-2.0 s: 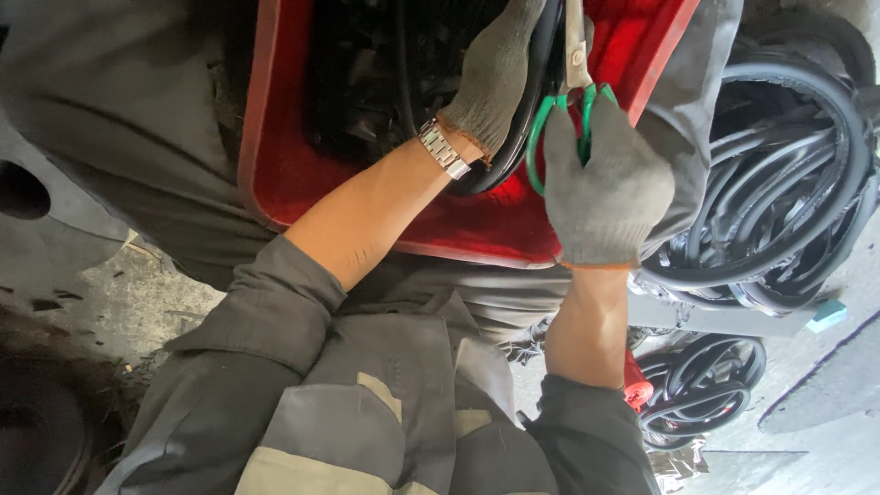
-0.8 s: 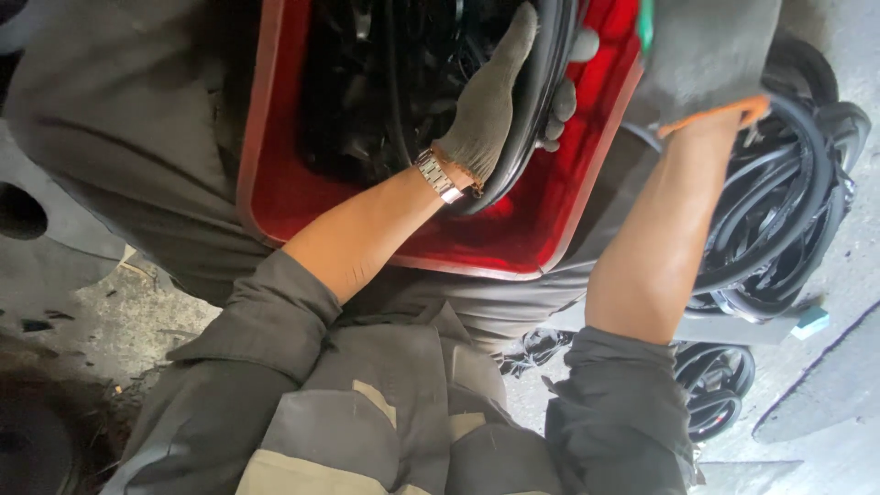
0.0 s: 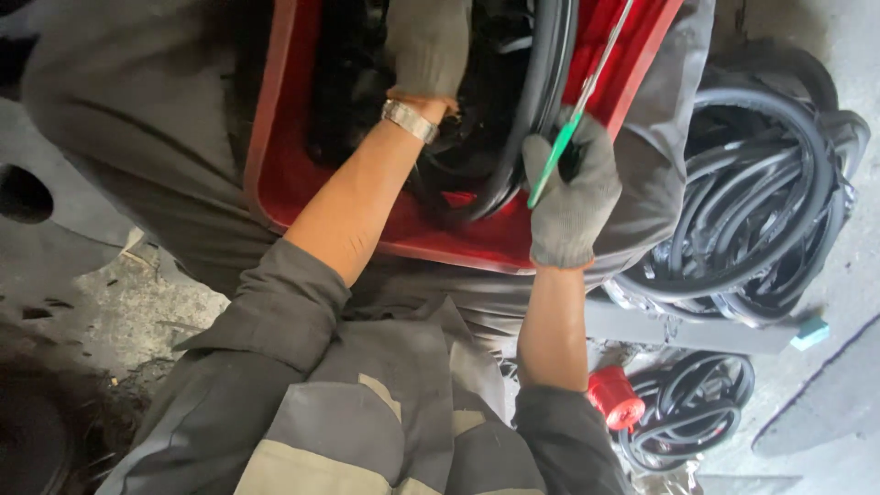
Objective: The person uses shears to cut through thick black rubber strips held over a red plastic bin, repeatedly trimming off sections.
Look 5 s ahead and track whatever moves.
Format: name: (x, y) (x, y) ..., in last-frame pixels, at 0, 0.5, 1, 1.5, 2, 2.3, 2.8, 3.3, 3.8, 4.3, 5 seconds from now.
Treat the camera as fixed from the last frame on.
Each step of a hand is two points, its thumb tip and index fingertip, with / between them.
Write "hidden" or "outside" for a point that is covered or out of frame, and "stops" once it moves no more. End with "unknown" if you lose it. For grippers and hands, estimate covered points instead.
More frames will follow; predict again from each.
green-handled shears: (579, 107) (505, 184) (527, 193) (507, 184) (508, 174) (511, 164) (521, 140) (535, 109) (578, 55) (537, 152) (510, 150)
looped black rubber strip: (547, 69) (482, 78) (505, 59) (499, 58) (499, 63) (499, 63) (504, 69) (507, 68) (519, 73) (512, 76) (499, 75)
left hand: outside/(455, 9) outside outside/(536, 8) outside outside/(522, 26) outside/(527, 24) (482, 10)/(534, 66) outside/(540, 40) outside/(550, 45) outside/(527, 14) outside/(534, 34)
right hand: (533, 145)/(554, 123) (478, 224)/(498, 200) (514, 228)/(534, 204) (496, 213)/(527, 190) (494, 201)/(518, 185) (497, 195)/(527, 176) (505, 175)/(533, 160) (521, 153)/(545, 149) (573, 105)/(580, 101) (521, 188)/(543, 169) (494, 181)/(525, 162)

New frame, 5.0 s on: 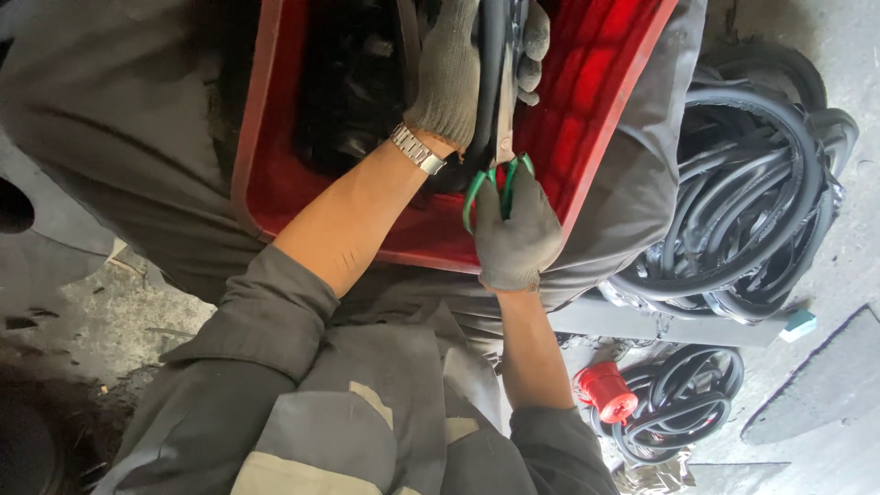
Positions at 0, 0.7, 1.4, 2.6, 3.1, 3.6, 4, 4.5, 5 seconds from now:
green-handled shears: (503, 146) (507, 181) (506, 207) (506, 176) (519, 145) (528, 110) (540, 87) (551, 50) (533, 50)
looped black rubber strip: (492, 69) (481, 85) (506, 74) (498, 76) (499, 78) (502, 81) (509, 78) (511, 76) (496, 70)
left hand: outside/(527, 27) outside outside/(526, 18) outside/(522, 20) outside/(533, 23) outside/(546, 36) outside/(542, 23) outside/(533, 27) outside/(530, 21)
right hand: (488, 178)/(519, 158) (503, 218)/(511, 201) (493, 236)/(519, 214) (494, 207)/(518, 188) (501, 185)/(528, 169) (516, 157)/(545, 137) (528, 135)/(556, 140) (547, 111)/(575, 126) (529, 111)/(553, 110)

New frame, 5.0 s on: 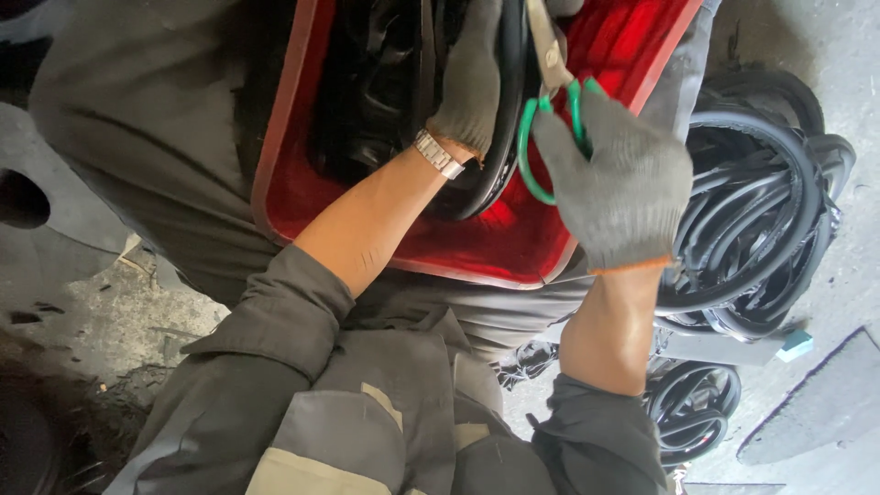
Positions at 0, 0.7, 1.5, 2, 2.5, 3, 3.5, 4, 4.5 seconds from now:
green-handled shears: (553, 62) (543, 202) (522, 155) (533, 155) (533, 183) (532, 173) (538, 154) (562, 118) (580, 75)
looped black rubber strip: (513, 83) (558, 70) (522, 63) (519, 84) (517, 82) (519, 83) (523, 91) (533, 97) (534, 95)
left hand: outside/(546, 38) outside/(556, 30) outside/(549, 26) (499, 7)/(538, 49) outside/(544, 33) outside/(552, 48) outside/(561, 55) (527, 13)/(555, 52) (520, 22)/(555, 66)
right hand: (548, 118)/(570, 118) (520, 234)/(555, 202) (499, 187)/(543, 165) (514, 187)/(544, 176) (521, 213)/(545, 201) (513, 202)/(551, 187) (520, 187)/(559, 171) (546, 157)/(582, 145) (570, 127)/(599, 129)

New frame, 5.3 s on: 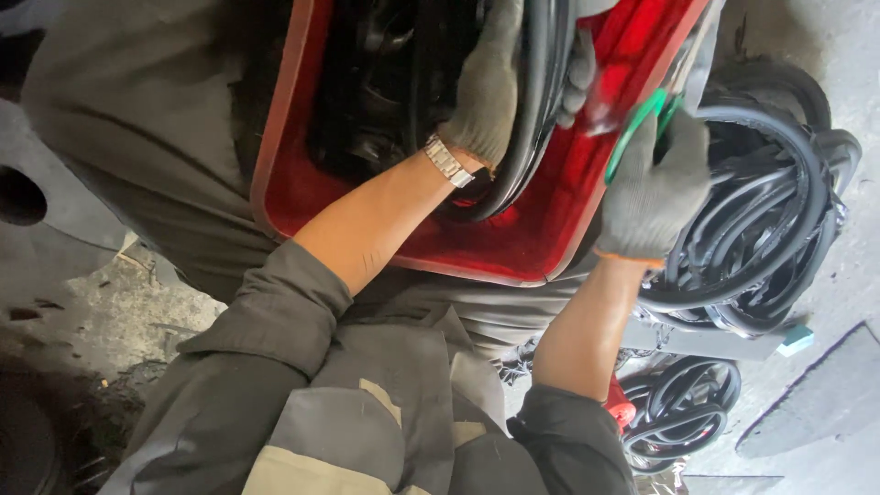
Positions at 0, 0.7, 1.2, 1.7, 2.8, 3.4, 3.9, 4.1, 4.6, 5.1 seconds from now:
green-handled shears: (671, 89) (575, 110) (664, 95) (595, 169) (547, 144) (546, 187) (544, 178) (543, 181) (538, 165) (545, 143)
looped black rubber strip: (542, 89) (513, 82) (515, 82) (541, 72) (540, 75) (529, 80) stops
left hand: outside/(582, 40) (489, 20)/(504, 9) outside outside outside/(581, 41) outside/(554, 13) outside/(564, 43) outside/(560, 37) outside/(556, 27) outside/(564, 39)
right hand: (651, 122)/(663, 108) (531, 133)/(557, 130) (636, 115)/(649, 127) (566, 197)/(578, 172) (529, 178)/(551, 167) (531, 222)/(556, 205) (526, 210)/(554, 210) (523, 213)/(554, 209) (520, 198)/(550, 194) (526, 177)/(558, 165)

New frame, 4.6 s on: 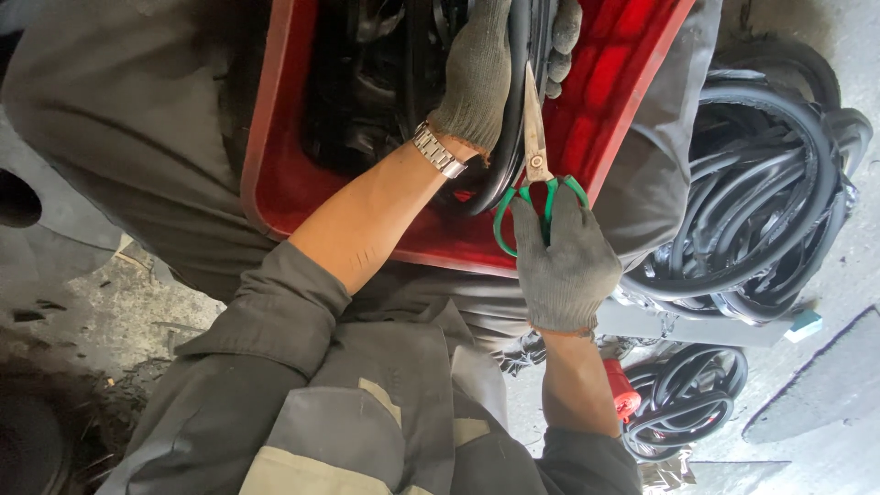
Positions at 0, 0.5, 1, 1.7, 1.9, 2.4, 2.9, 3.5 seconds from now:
green-handled shears: (536, 164) (543, 142) (554, 170) (549, 151) (548, 145) (560, 114) (558, 145) (563, 118)
looped black rubber strip: (520, 80) (527, 80) (536, 79) (534, 80) (531, 81) (543, 90) stops
left hand: outside/(555, 19) outside/(563, 33) outside/(573, 33) outside/(570, 31) outside/(564, 27) outside/(605, 20) outside/(592, 32) outside/(592, 33)
right hand: (518, 198)/(548, 194) (525, 177)/(557, 164) (540, 206)/(566, 195) (529, 186)/(570, 169) (529, 181)/(565, 170) (547, 158)/(588, 139) (532, 185)/(581, 161) (546, 164)/(578, 144)

